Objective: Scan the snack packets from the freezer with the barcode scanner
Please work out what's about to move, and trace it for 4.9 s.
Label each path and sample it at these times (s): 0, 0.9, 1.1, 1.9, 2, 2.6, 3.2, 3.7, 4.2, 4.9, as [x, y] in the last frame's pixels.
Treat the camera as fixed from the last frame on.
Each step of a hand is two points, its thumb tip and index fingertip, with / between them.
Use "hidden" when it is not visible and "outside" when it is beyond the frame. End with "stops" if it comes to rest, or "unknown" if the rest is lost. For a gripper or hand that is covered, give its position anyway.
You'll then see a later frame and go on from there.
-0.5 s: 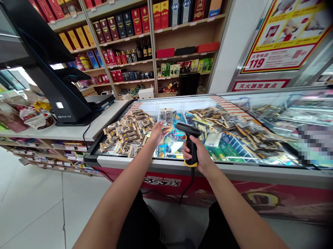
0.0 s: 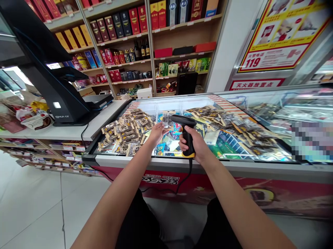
black and yellow barcode scanner: [187, 133] [246, 145] [279, 151] [218, 137] [206, 134] [199, 138] [191, 136] [192, 135] [253, 145] [247, 141]
brown and gold snack packet: [168, 120] [200, 130] [212, 135] hidden hidden hidden hidden hidden hidden hidden
brown and gold snack packet: hidden hidden hidden hidden [149, 122] [165, 116] [169, 120] [171, 122] [189, 121] hidden
left hand: [165, 124]/[163, 120] [200, 129]/[197, 131] [217, 138]/[212, 137] [161, 130]/[159, 126] [154, 131]/[152, 126] [160, 118]/[162, 120] unknown
right hand: [184, 125]/[181, 131] [247, 137]/[236, 140] [281, 143]/[268, 146] [217, 131]/[211, 134] [205, 130]/[200, 133] [197, 132]/[192, 135] [188, 129]/[183, 135] [190, 127]/[185, 133] [257, 138]/[243, 140] [246, 133]/[236, 136]

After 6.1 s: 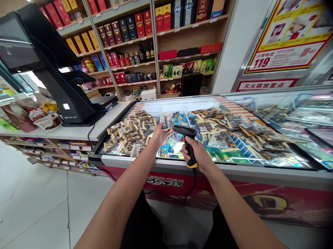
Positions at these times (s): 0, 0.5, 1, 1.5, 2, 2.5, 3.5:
black and yellow barcode scanner: [189, 144] [190, 145] [219, 141] [248, 142] [250, 143] [251, 144] [228, 142]
brown and gold snack packet: [167, 122] [167, 121] [175, 123] [209, 122] hidden hidden hidden
left hand: [162, 123]/[166, 122] [162, 122]/[166, 121] [172, 120]/[173, 119] [211, 119]/[209, 120] [208, 122]/[202, 124] [151, 136]/[151, 132] [125, 133]/[125, 126]
right hand: [184, 136]/[182, 140] [187, 137]/[184, 143] [220, 135]/[211, 138] [254, 138]/[243, 140] [257, 139]/[246, 140] [253, 142]/[243, 141] [226, 139]/[222, 140]

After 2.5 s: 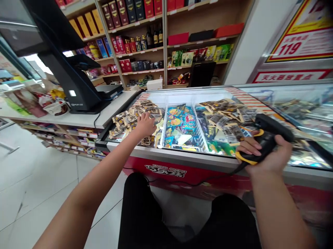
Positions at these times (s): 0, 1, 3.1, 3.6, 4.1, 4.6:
black and yellow barcode scanner: [267, 138] [241, 135] [200, 134] [227, 130] [251, 134] [247, 133]
brown and gold snack packet: hidden [126, 119] [174, 112] [190, 109] [228, 107] hidden
left hand: [156, 127]/[156, 122] [131, 122]/[130, 115] [171, 109]/[173, 108] [192, 111]/[191, 105] [228, 112]/[226, 108] [186, 127]/[186, 123]
right hand: [270, 136]/[257, 135] [239, 131]/[233, 133] [198, 125]/[194, 132] [232, 124]/[221, 127] [260, 129]/[248, 130] [253, 129]/[244, 128]

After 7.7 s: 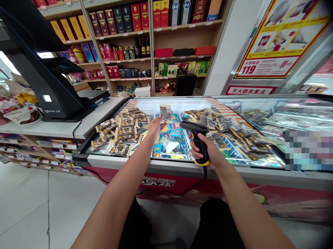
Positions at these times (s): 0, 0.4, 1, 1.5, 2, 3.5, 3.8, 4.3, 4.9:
black and yellow barcode scanner: [199, 140] [233, 145] [230, 141] [221, 143] [219, 143] [196, 136] [229, 142] [243, 143] [237, 144]
brown and gold snack packet: [165, 113] [208, 112] hidden hidden hidden hidden hidden hidden hidden
brown and gold snack packet: hidden hidden hidden hidden [128, 120] [173, 120] [179, 117] [217, 115] hidden
left hand: [162, 115]/[163, 116] [205, 114]/[207, 116] [195, 127]/[199, 125] [125, 137]/[128, 129] [123, 124]/[126, 131] [169, 127]/[170, 125] [177, 119]/[176, 123] [213, 115]/[211, 116] [147, 129]/[147, 130]
right hand: [198, 134]/[191, 139] [241, 138]/[227, 141] [235, 136]/[225, 139] [222, 136]/[214, 141] [220, 136]/[212, 141] [194, 128]/[190, 134] [233, 136]/[220, 139] [250, 137]/[236, 140] [241, 136]/[232, 140]

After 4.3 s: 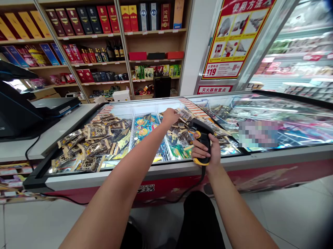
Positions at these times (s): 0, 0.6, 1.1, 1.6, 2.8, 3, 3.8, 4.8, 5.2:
black and yellow barcode scanner: [203, 139] [199, 140] [176, 141] [171, 145] [158, 143] [162, 142] [210, 141] [187, 143] [153, 140]
brown and gold snack packet: hidden hidden hidden [132, 127] [142, 128] [143, 127] [187, 112] hidden hidden
brown and gold snack packet: hidden hidden hidden hidden hidden hidden hidden [102, 147] [121, 125]
left hand: [181, 114]/[180, 116] [119, 136]/[120, 137] [96, 152]/[96, 144] [124, 123]/[129, 121] [144, 133]/[143, 124] [143, 132]/[143, 124] [188, 118]/[191, 114] [107, 154]/[109, 144] [113, 120]/[127, 122]
right hand: [207, 133]/[198, 137] [201, 133]/[195, 137] [176, 134]/[172, 139] [169, 138]/[165, 143] [157, 137]/[154, 142] [162, 137]/[159, 141] [215, 138]/[208, 137] [187, 140]/[182, 139] [151, 136]/[149, 140]

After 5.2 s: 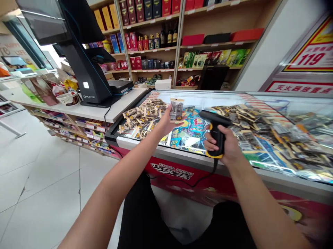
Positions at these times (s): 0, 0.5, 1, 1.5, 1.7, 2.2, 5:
black and yellow barcode scanner: [216, 131] [212, 135] [213, 134] [252, 144] [316, 160] [326, 162] [214, 136]
brown and gold snack packet: [176, 110] [182, 114] [187, 118] [191, 117] [228, 121] [278, 118] hidden
right hand: [216, 126]/[209, 129] [214, 129]/[205, 134] [215, 129]/[206, 134] [257, 139]/[240, 140] [332, 157]/[304, 154] outside/[314, 157] [217, 130]/[207, 134]

